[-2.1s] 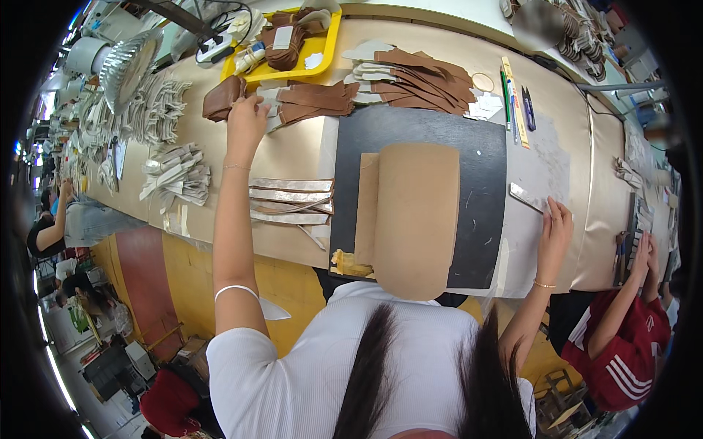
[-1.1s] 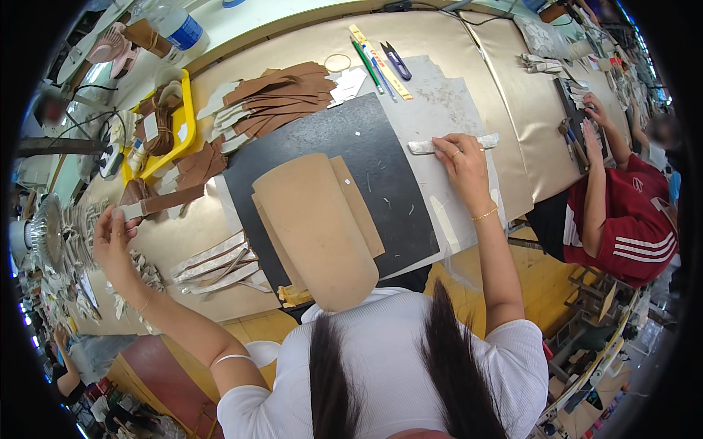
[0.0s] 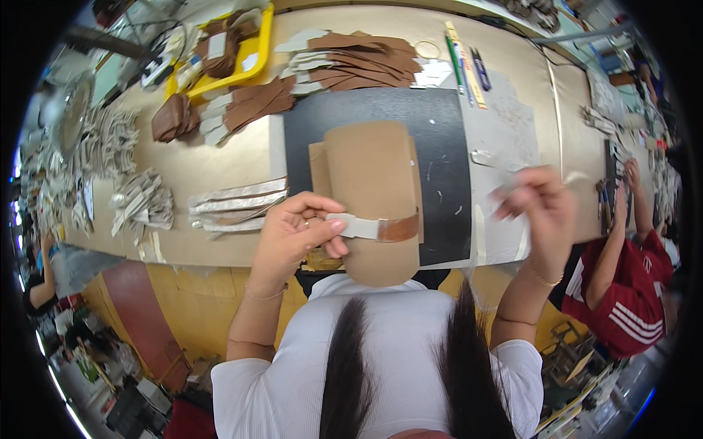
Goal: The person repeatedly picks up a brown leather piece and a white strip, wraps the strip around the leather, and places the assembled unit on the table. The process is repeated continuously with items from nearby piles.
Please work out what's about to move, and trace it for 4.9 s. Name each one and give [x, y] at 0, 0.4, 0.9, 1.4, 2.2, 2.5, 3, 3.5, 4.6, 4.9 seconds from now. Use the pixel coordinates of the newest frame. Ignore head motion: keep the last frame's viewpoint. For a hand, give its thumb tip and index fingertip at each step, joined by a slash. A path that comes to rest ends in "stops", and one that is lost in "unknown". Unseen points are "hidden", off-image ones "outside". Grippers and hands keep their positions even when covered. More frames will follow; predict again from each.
brown leather piece with grey tab: [387, 229] [385, 227] [382, 225] [380, 222] [385, 223] [390, 225] [379, 226] [368, 228] stops
white strip: [507, 187] [364, 232] [363, 230] [379, 233] [380, 233] [383, 237] [375, 238] [370, 238] [362, 242] [364, 241]
left hand: [338, 220]/[340, 207] [320, 206]/[342, 214] [343, 232]/[347, 215] [342, 228]/[338, 210] [343, 224]/[329, 199] [325, 227]/[310, 201] [320, 230]/[302, 203] [318, 228]/[298, 201] [312, 227]/[293, 200] [312, 229]/[294, 201]
right hand: [523, 194]/[521, 183] [377, 234]/[388, 235] [373, 230]/[386, 230] [392, 239]/[398, 227] [396, 233]/[417, 226] [419, 245]/[428, 232] [417, 233]/[430, 230] [408, 225]/[423, 224] [409, 210]/[409, 214] [421, 223]/[416, 211]

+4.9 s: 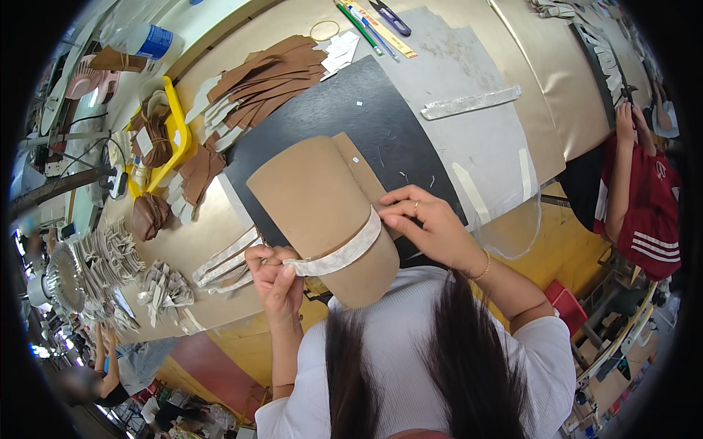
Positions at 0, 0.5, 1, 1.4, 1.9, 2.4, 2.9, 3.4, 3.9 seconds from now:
brown leather piece with grey tab: [345, 241] [345, 236] [348, 253] [312, 269] [325, 280] [346, 247] [335, 255] stops
white strip: [347, 254] [350, 245] [344, 249] [311, 283] [309, 301] [614, 113] [324, 276] [324, 268] [326, 268]
left hand: [289, 269]/[264, 250] [283, 272]/[259, 254] [282, 274]/[259, 257] [279, 295]/[248, 281] [288, 309]/[275, 295] [294, 270]/[288, 251] [279, 270]/[298, 256] [302, 278]/[303, 256] [304, 278]/[304, 256]
right hand: [392, 215]/[384, 203] [401, 199]/[387, 160] [386, 216]/[369, 191] [341, 288]/[323, 269] [350, 291]/[343, 277] [613, 127]/[613, 111] [347, 272]/[356, 265] [343, 262]/[354, 254] [344, 265]/[355, 256]

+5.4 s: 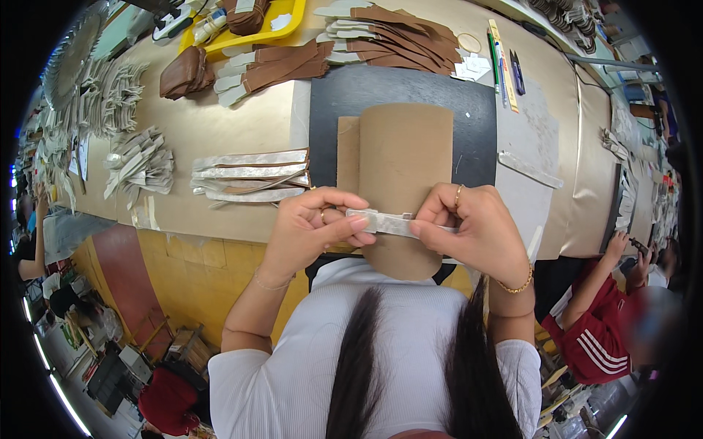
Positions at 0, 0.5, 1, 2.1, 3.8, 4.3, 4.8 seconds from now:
brown leather piece with grey tab: [404, 216] [404, 215] [406, 217] [383, 219] [399, 212] [391, 214] [376, 206]
white strip: [395, 226] [395, 225] [399, 226] [422, 226] [455, 217] [428, 221] [412, 218]
left hand: [357, 220]/[359, 204] [357, 217]/[353, 197] [364, 216]/[348, 186] [337, 209]/[319, 179] [323, 214]/[303, 185] [346, 212]/[322, 177] [295, 197]/[286, 167]
right hand: [416, 228]/[432, 228] [415, 227]/[430, 226] [422, 230]/[454, 223] [427, 218]/[437, 215] [372, 291]/[383, 211] [457, 259]/[448, 190] [510, 174]/[513, 156]

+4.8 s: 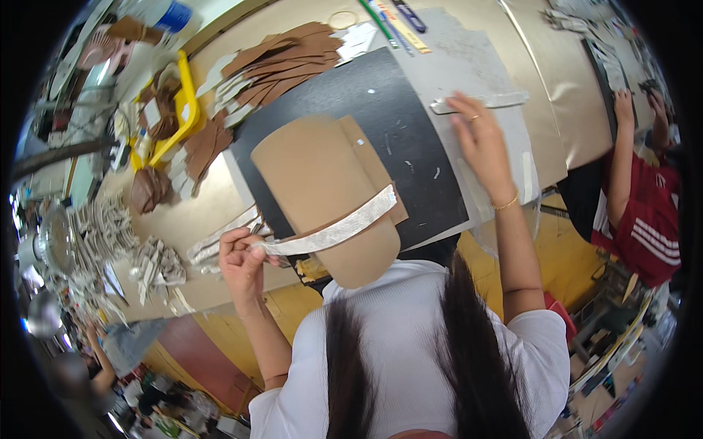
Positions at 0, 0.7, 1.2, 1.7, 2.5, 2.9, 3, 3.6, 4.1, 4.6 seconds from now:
brown leather piece with grey tab: [335, 223] [248, 248] hidden hidden hidden hidden hidden hidden hidden hidden
white strip: [335, 233] [224, 257] stops
brown leather piece with grey tab: hidden hidden [215, 152] [205, 160] [354, 227] [348, 222] [349, 220] [358, 215] [355, 219] [353, 220]
white strip: [485, 102] [463, 102] [507, 68] [499, 86] [489, 162] [328, 240] [326, 241] [334, 236] stops
left hand: [260, 250]/[243, 229] [195, 266]/[193, 260] [198, 186]/[184, 182] [185, 194]/[182, 193] [302, 231]/[311, 219] [280, 227]/[316, 223] [287, 229]/[317, 221] [317, 242]/[321, 222] [311, 239]/[306, 219] [308, 239]/[302, 218]
right hand: [454, 121]/[448, 100] [480, 103]/[479, 96] [511, 77]/[510, 72] [508, 97]/[506, 92] [484, 148]/[481, 142] [353, 235]/[365, 227] [356, 232]/[367, 225] [358, 230]/[371, 224] [355, 230]/[367, 225] [354, 230]/[365, 225]

